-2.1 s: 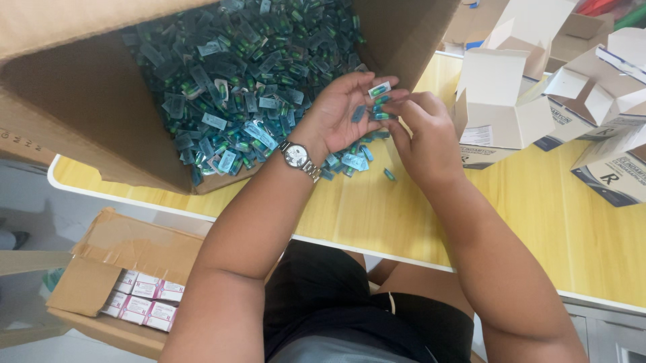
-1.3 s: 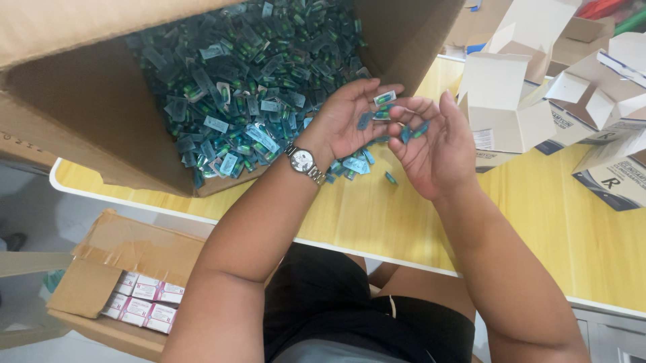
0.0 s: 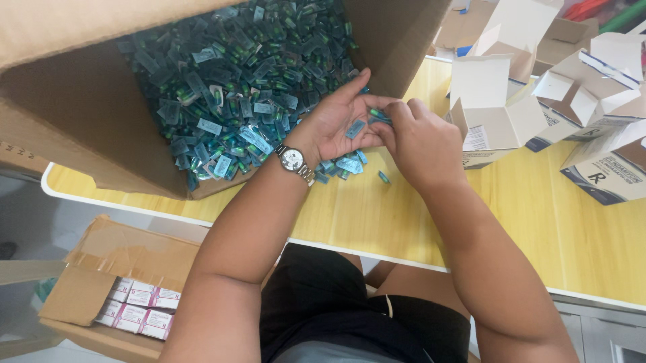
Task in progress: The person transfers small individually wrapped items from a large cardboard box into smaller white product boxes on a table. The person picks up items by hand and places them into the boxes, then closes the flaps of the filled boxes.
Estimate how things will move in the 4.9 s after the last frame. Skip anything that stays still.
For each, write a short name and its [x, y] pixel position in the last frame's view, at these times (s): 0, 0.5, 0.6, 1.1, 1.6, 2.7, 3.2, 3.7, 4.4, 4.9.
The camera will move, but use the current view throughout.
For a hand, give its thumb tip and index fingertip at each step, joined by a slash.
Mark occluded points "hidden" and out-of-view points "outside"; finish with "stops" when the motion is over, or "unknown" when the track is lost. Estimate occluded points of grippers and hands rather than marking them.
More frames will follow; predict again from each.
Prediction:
bunch of blue capsule blister packs: [381, 116] [383, 113] [382, 117] [424, 106] [488, 110] hidden hidden hidden hidden hidden
single blue capsule blister pack: [355, 129] [358, 131] [357, 132] [354, 127] [340, 115] hidden hidden hidden hidden hidden
bunch of blue capsule blister packs: hidden hidden hidden hidden hidden hidden hidden [350, 157] [375, 138] [387, 135]
left hand: [365, 69]/[403, 108] [366, 68]/[407, 110] [366, 69]/[407, 110] [359, 64]/[402, 99] [346, 62]/[362, 84] [346, 98]/[364, 77] [368, 97]/[358, 69] [355, 86]/[352, 64] [368, 109]/[372, 98] [370, 122]/[379, 106]
right hand: [378, 125]/[392, 114] [386, 124]/[394, 112] [388, 126]/[395, 114] [425, 117]/[435, 106] [486, 121]/[501, 114] [440, 108]/[453, 112] [375, 188]/[378, 163] [354, 163]/[344, 148] [388, 133]/[384, 129] [400, 125]/[394, 118]

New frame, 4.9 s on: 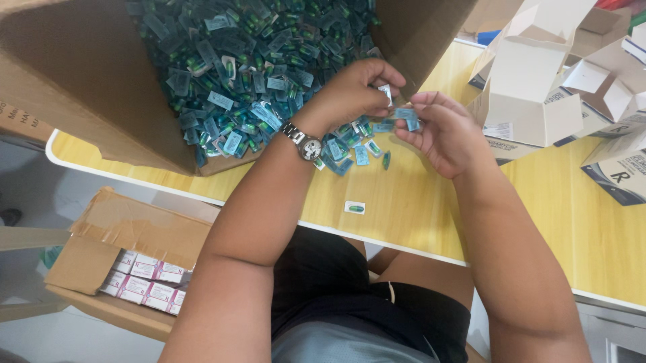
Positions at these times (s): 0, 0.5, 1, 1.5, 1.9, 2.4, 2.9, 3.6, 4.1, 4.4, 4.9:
bunch of blue capsule blister packs: [407, 117] [410, 119] [415, 122] [436, 107] [402, 129] [420, 115] [538, 89] [492, 126] [492, 126] [492, 126] hidden
bunch of blue capsule blister packs: hidden hidden hidden hidden hidden hidden hidden hidden [377, 142] [395, 120] [419, 101]
left hand: [390, 102]/[400, 86] [394, 93]/[397, 84] [382, 136]/[397, 124] [384, 160]/[390, 158] [409, 112]/[403, 99] [397, 76]/[406, 65] [362, 75]/[376, 67] [358, 63]/[364, 56] [359, 64]/[365, 57] [369, 75]/[376, 65] [410, 86]/[405, 89]
right hand: [422, 107]/[415, 100] [359, 216]/[358, 195] [429, 112]/[420, 115] [472, 80]/[440, 82] [442, 88]/[396, 97] [430, 106]/[422, 94] [529, 83]/[536, 76] [344, 175]/[333, 129] [379, 150]/[373, 137] [395, 133]/[395, 124] [438, 91]/[422, 92]

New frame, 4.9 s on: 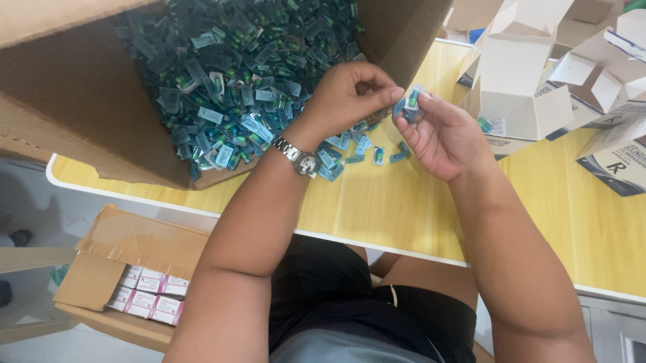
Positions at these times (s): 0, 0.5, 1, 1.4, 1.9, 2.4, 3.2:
bunch of blue capsule blister packs: [408, 105] [398, 116] [423, 102] [433, 99] [412, 108] [416, 119] [423, 109]
left hand: [398, 91]/[394, 94] [397, 95]/[393, 96] [377, 103]/[375, 99] [402, 168]/[390, 156] [400, 103]/[397, 93] [392, 88]/[390, 85] [383, 139]/[382, 130]
right hand: [426, 94]/[411, 96] [418, 100]/[399, 107] [451, 90]/[436, 92] [460, 89]/[448, 87] [438, 97]/[427, 100] [429, 97]/[422, 94] [442, 98]/[434, 81]

